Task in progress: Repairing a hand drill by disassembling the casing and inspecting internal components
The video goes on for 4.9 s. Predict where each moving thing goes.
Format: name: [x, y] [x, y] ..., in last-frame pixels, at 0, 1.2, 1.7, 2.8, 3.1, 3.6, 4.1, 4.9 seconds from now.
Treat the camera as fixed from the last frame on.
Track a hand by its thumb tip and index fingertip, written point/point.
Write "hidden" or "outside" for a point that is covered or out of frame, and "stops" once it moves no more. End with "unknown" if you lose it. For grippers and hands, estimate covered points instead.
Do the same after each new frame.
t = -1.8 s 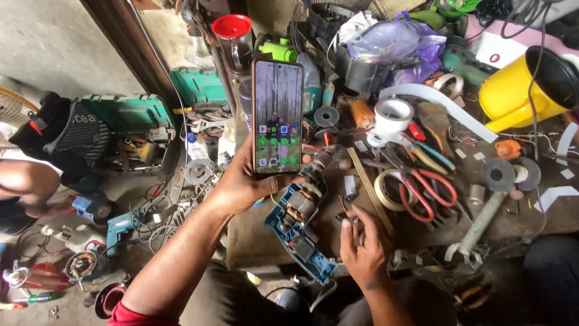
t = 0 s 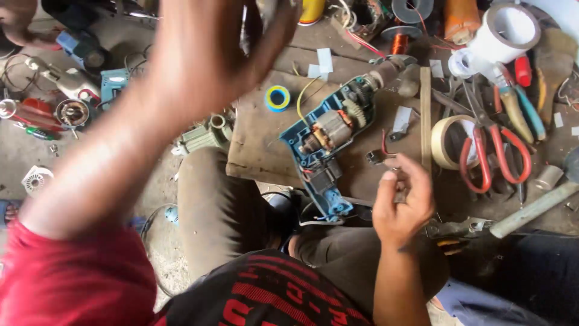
red-handled scissors: [489, 143] [482, 142] [480, 145] [280, 163] [325, 175] [322, 172] [327, 177] [431, 166]
right hand: [392, 171]/[399, 156] [481, 165]/[500, 138] [478, 184]/[492, 154] [279, 179]/[299, 157] [319, 203]/[339, 176] [309, 188]/[336, 179] [303, 196]/[330, 207] [437, 163]/[408, 186]

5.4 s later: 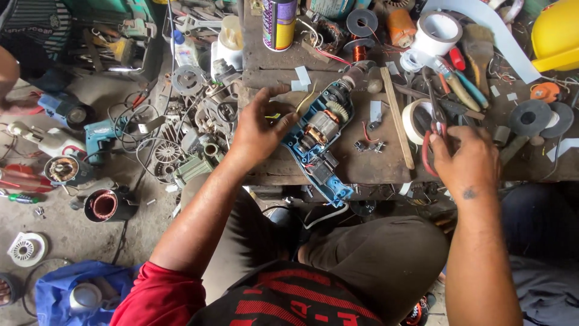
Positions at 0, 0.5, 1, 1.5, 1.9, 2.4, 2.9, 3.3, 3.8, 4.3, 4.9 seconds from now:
left hand: [298, 118]/[291, 94] [302, 124]/[307, 117] [282, 132]/[284, 117] [274, 114]/[280, 113] [272, 112]/[278, 112] [274, 113]/[281, 105] [276, 118]/[281, 111] [279, 120]/[280, 121] [285, 130]/[288, 126] [281, 129]/[288, 126] [280, 129]/[287, 119]
right hand: [433, 138]/[442, 135] [325, 121]/[322, 119] [322, 112]/[314, 105] [319, 105]/[311, 100] [317, 109]/[309, 105] [297, 118]/[285, 115] [299, 136]/[289, 132] [302, 142]/[294, 141] [305, 147]/[297, 145] [300, 154]/[297, 157] [316, 132]/[312, 130]

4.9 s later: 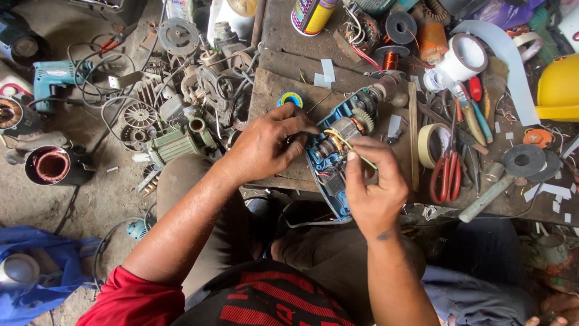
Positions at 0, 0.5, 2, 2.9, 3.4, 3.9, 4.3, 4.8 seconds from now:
left hand: [307, 139]/[317, 130] [303, 140]/[316, 131] [305, 134]/[309, 132] [309, 162]/[309, 146] [302, 168]/[310, 150] [316, 180]/[322, 172] [331, 194]/[333, 181] [327, 177]/[331, 173]
right hand: [351, 154]/[349, 152] [319, 172]/[315, 176] [322, 170]/[312, 162] [317, 178]/[312, 180] [366, 200]/[349, 196] [351, 206]/[349, 205] [358, 217]/[355, 208] [444, 194]/[458, 173]

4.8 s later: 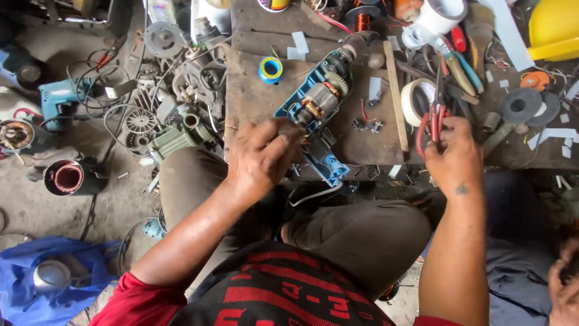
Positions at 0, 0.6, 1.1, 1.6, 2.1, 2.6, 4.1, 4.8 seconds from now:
red-handled scissors: [434, 116] [341, 162] [336, 158] [343, 164] [403, 157] [433, 136] [440, 126] [440, 126]
left hand: [297, 138]/[301, 133] [310, 134]/[307, 133] [310, 128]/[309, 135] [311, 131]/[310, 140] [308, 143]/[307, 138] [329, 192]/[330, 184] [316, 170]/[311, 171] [302, 140]/[301, 128]
right hand: [432, 149]/[444, 125] [336, 177]/[348, 149] [330, 173]/[344, 152] [338, 175]/[350, 182] [413, 156]/[384, 170] [428, 158]/[445, 144] [344, 193]/[353, 180] [327, 159]/[326, 157]

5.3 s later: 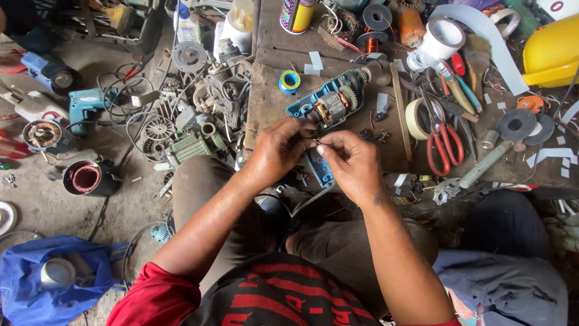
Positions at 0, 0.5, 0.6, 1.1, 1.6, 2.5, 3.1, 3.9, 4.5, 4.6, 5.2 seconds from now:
red-handled scissors: [439, 136] [439, 136] [439, 136] [439, 136] [439, 136] [439, 136] [439, 136] [367, 193] [362, 197] [361, 198] [359, 208]
left hand: [316, 141]/[315, 133] [311, 142]/[313, 141] [311, 142]/[314, 140] [310, 140]/[310, 129] [311, 141]/[312, 140] [309, 137]/[306, 134] [338, 165]/[338, 160] [337, 165]/[337, 173] [331, 167]/[330, 180] [333, 166]/[328, 180] [339, 176]/[330, 182]
right hand: [321, 144]/[322, 138] [319, 143]/[318, 140] [320, 143]/[319, 139] [319, 141]/[318, 139] [320, 140]/[321, 138] [324, 149]/[322, 140] [376, 144]/[378, 131] [358, 204]/[370, 189] [352, 208]/[365, 195] [349, 208]/[362, 201] [363, 202]/[346, 222]

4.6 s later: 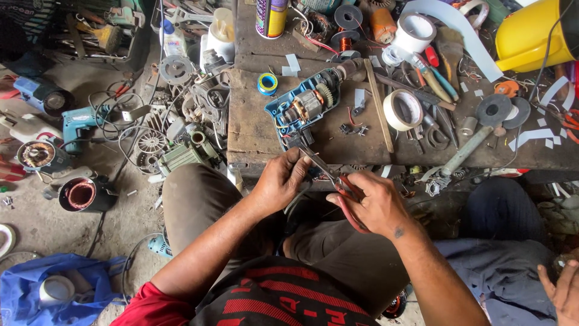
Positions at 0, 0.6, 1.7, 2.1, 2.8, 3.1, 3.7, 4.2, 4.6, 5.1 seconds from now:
red-handled scissors: [341, 188] [340, 198] [410, 120] stops
left hand: [309, 159]/[307, 173] [317, 168]/[309, 174] [295, 167]/[294, 166] [276, 133]/[274, 122] [289, 142]/[290, 137] [289, 141]/[289, 139] [289, 140]/[289, 135] [282, 138]/[287, 131] [288, 142]/[289, 136] [290, 144]/[291, 138]
right hand: [330, 198]/[341, 191] [342, 191]/[328, 213] [297, 178]/[301, 161] [307, 160]/[306, 150] [297, 145]/[296, 142] [298, 141]/[296, 141] [296, 141]/[288, 134] [294, 141]/[288, 139] [294, 139]/[288, 140] [298, 145]/[294, 144]

